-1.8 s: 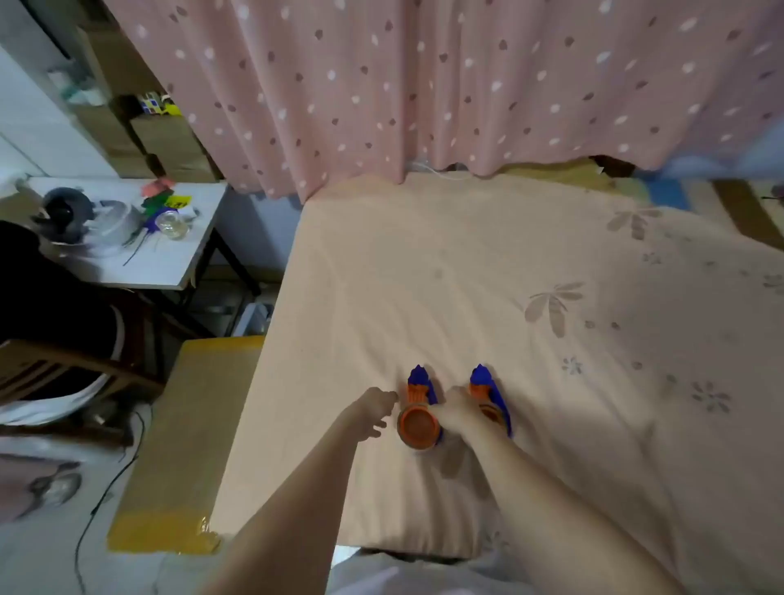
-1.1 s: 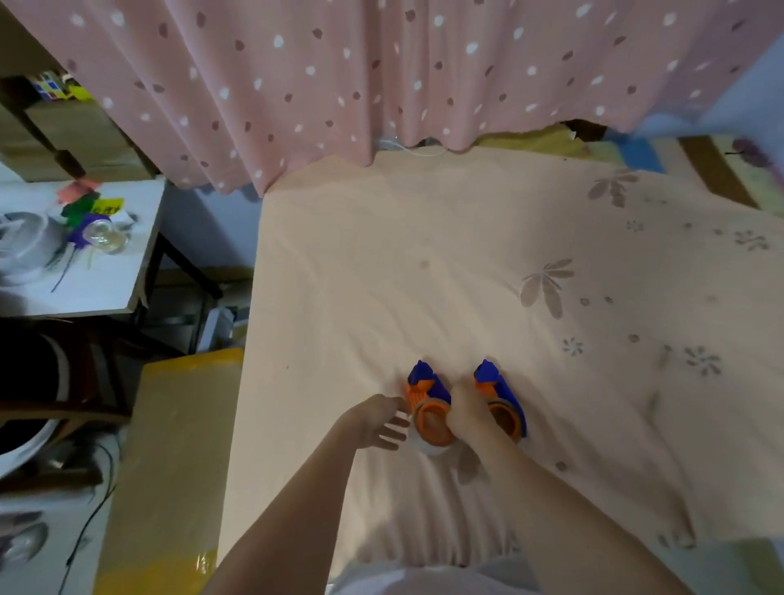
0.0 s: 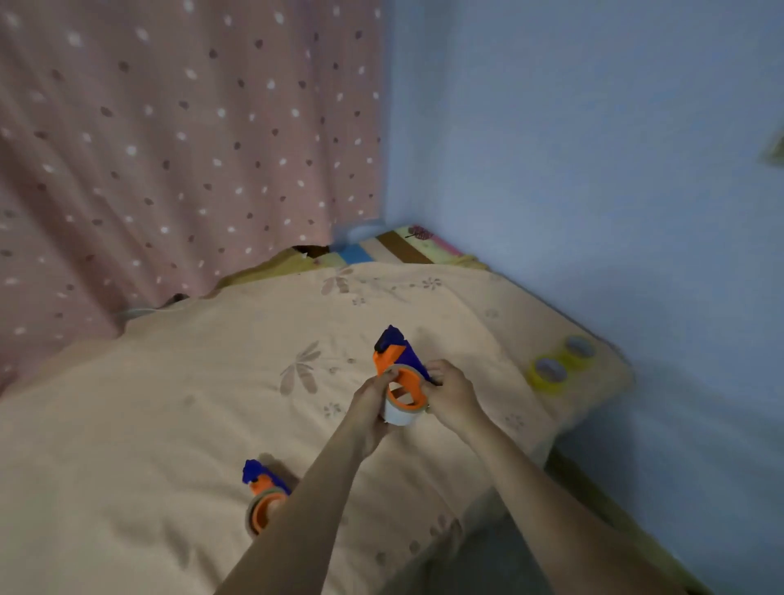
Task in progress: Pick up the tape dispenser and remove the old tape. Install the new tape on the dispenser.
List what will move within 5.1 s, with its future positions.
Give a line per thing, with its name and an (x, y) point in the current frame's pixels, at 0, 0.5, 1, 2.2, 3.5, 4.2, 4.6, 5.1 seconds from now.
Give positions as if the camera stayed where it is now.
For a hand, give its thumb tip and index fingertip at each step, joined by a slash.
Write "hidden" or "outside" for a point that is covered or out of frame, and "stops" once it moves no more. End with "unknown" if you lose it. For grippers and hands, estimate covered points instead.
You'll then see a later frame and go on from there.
blue and orange tape dispenser: (399, 364) (514, 331) (545, 301) (513, 269) (482, 309) (479, 313) (487, 320) (492, 322)
white tape roll: (403, 396) (514, 362) (547, 325) (518, 290) (517, 316) (511, 334) stops
left hand: (399, 372)/(406, 376) (515, 337)/(517, 343) (545, 305)/(544, 314) (510, 275)/(520, 279) (480, 302)/(475, 309) (478, 305)/(467, 314) (488, 312)/(475, 321) (494, 315)/(483, 322)
right hand: (418, 379)/(419, 373) (533, 347)/(526, 343) (569, 311)/(562, 307) (527, 296)/(517, 268) (519, 326)/(514, 304) (514, 340)/(508, 320) (530, 356)/(532, 343) (549, 380)/(539, 355)

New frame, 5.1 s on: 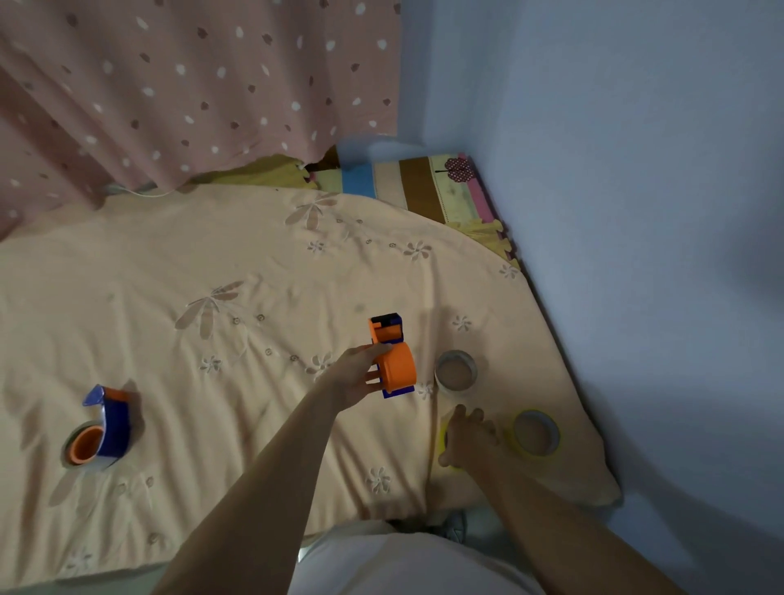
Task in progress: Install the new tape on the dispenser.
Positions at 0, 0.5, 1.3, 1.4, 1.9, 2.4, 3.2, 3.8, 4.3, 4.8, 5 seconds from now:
blue and orange tape dispenser: (393, 355) (394, 308) (410, 267) (411, 270) (391, 271) (338, 293) (141, 400) outside outside outside outside
yellow tape roll: (458, 438) (451, 321) (393, 304) (391, 304) (372, 300) (324, 325) (127, 447) outside outside outside outside
left hand: (392, 348)/(388, 346) (384, 307)/(382, 302) (409, 296)/(407, 285) (397, 304)/(399, 289) (366, 298)/(376, 287) (302, 316)/(315, 323) (73, 458)/(104, 457) outside outside outside outside
right hand: (444, 460)/(464, 416) (448, 329)/(462, 288) (390, 321)/(404, 262) (397, 312)/(403, 267) (386, 303)/(385, 298) (338, 320)/(337, 321) (135, 440)/(139, 441) outside outside outside outside

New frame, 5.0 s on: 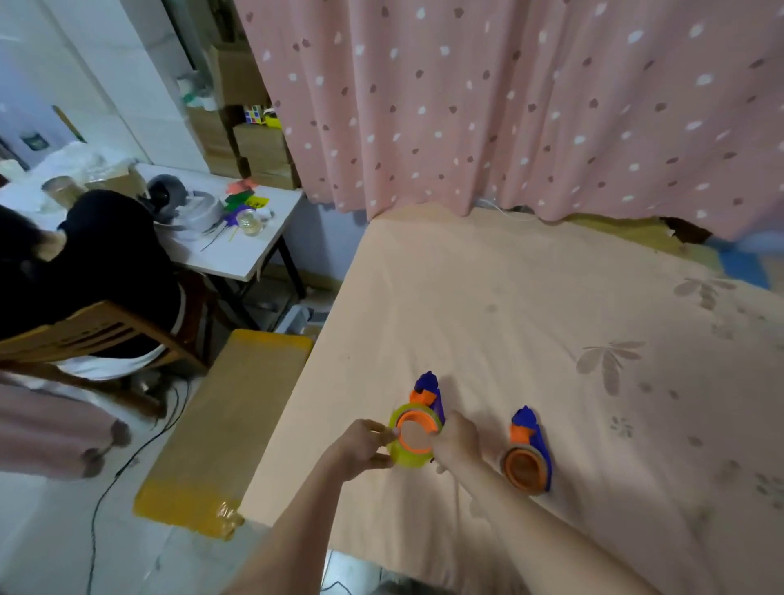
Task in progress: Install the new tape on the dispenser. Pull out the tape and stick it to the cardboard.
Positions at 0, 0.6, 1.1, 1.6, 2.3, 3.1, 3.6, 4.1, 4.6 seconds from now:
blue and orange tape dispenser: (528, 448) (528, 448) (521, 445) (525, 451) (646, 421) outside outside outside outside
white tape roll: (524, 470) (524, 470) (516, 471) (520, 471) (626, 448) outside outside outside outside
yellow tape roll: (415, 434) (406, 441) (396, 433) (401, 438) stops
left hand: (398, 432)/(392, 438) (378, 448)/(382, 442) (440, 406)/(447, 415) (500, 457)/(505, 461) (650, 428)/(644, 429) outside outside outside outside
right hand: (431, 430)/(438, 433) (423, 441)/(428, 443) (527, 438)/(546, 432) (536, 463)/(538, 459) (680, 466)/(660, 471) outside outside outside outside

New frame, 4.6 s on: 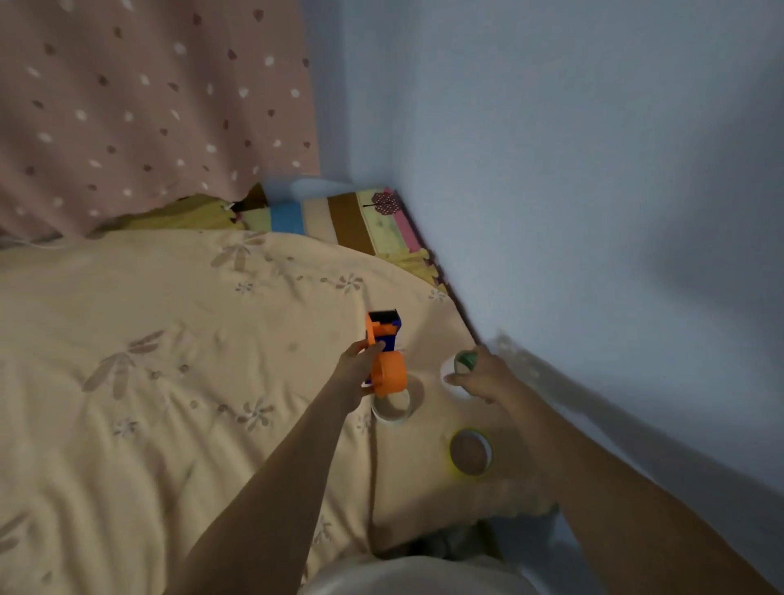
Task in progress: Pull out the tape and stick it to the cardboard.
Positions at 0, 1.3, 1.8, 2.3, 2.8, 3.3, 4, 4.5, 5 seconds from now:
blue and orange tape dispenser: (386, 352) (372, 376) (344, 383) (333, 326) (312, 302) (267, 316) (155, 364) outside outside
white tape roll: (461, 374) (449, 387) (449, 387) (449, 387) (449, 387) (449, 387) (449, 387) hidden hidden
yellow tape roll: (469, 453) (466, 453) (435, 415) (363, 346) (317, 342) (263, 350) (155, 404) outside outside
left hand: (384, 346)/(377, 345) (365, 366)/(369, 369) (338, 379)/(337, 373) (319, 322)/(318, 311) (280, 315)/(313, 310) (270, 365)/(275, 333) (151, 400)/(153, 394) outside outside
right hand: (441, 376)/(473, 351) (434, 455)/(473, 412) (420, 418)/(444, 391) (362, 338)/(366, 326) (307, 341)/(320, 317) (276, 323)/(304, 301) (167, 388)/(172, 394) outside outside

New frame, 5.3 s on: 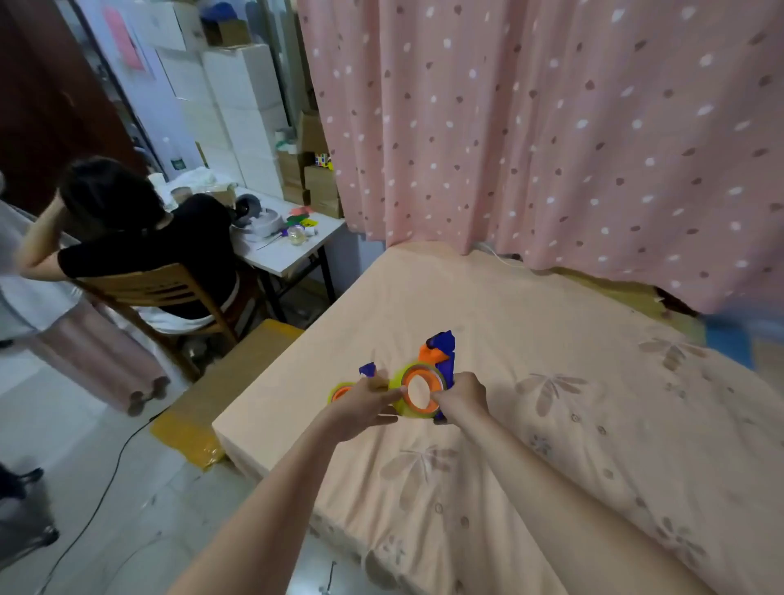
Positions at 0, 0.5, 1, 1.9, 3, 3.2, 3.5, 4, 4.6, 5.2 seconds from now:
blue and orange tape dispenser: (434, 369) (410, 325) (410, 322) (425, 319) (438, 321) (443, 321) (449, 319) (453, 317) (445, 319) (441, 330)
yellow tape roll: (418, 389) (393, 347) (397, 344) (416, 341) (428, 345) (430, 347) (433, 344) (436, 340) (425, 339) (416, 347)
left hand: (409, 389)/(405, 395) (393, 334)/(396, 332) (404, 336)/(413, 329) (432, 330)/(436, 319) (439, 325)/(441, 324) (440, 333)/(444, 324) (440, 336)/(448, 320) (453, 317)/(459, 321) (441, 325)/(452, 325) (428, 337)/(447, 337)
right hand: (435, 398)/(436, 391) (407, 358)/(402, 348) (406, 347)/(400, 348) (428, 317)/(423, 316) (464, 296)/(462, 302) (478, 290)/(470, 294) (481, 283)/(474, 285) (469, 268)/(468, 271) (475, 272)/(475, 272) (488, 284)/(488, 283)

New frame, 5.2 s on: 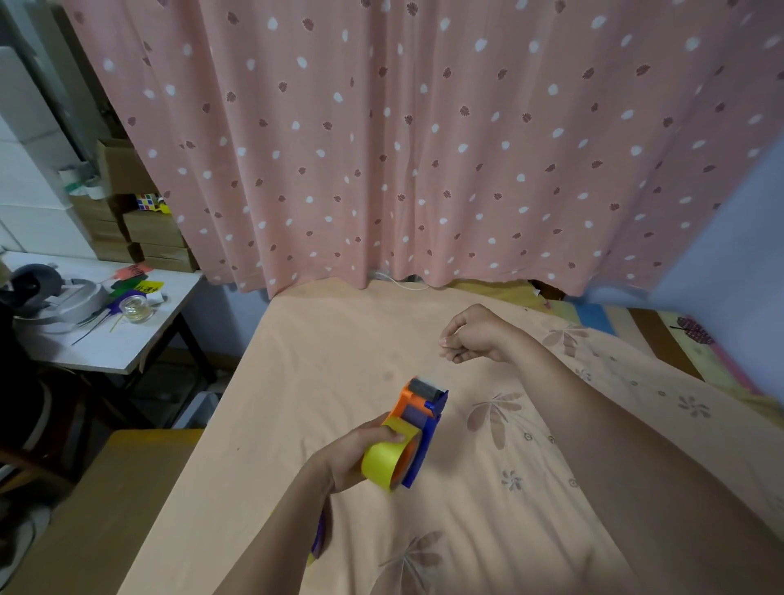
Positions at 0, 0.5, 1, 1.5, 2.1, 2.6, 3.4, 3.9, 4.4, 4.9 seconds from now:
blue and orange tape dispenser: (414, 421) (395, 402) (402, 383) (405, 379) (416, 390) (411, 431) (417, 494) (415, 500) stops
yellow tape roll: (391, 454) (377, 435) (385, 413) (390, 407) (403, 415) (400, 454) (413, 513) (413, 521) (409, 532) (416, 530)
left hand: (406, 440)/(419, 423) (372, 411)/(398, 412) (378, 384)/(405, 389) (380, 375)/(406, 380) (399, 381)/(419, 384) (403, 421)/(419, 430) (424, 496)/(425, 503) (423, 502)/(422, 505) (419, 515)/(414, 526) (426, 524)/(430, 522)
right hand: (444, 344)/(445, 344) (436, 356)/(433, 345) (433, 364)/(424, 359) (428, 375)/(416, 368) (429, 395)/(420, 397) (418, 443)/(404, 441) unknown

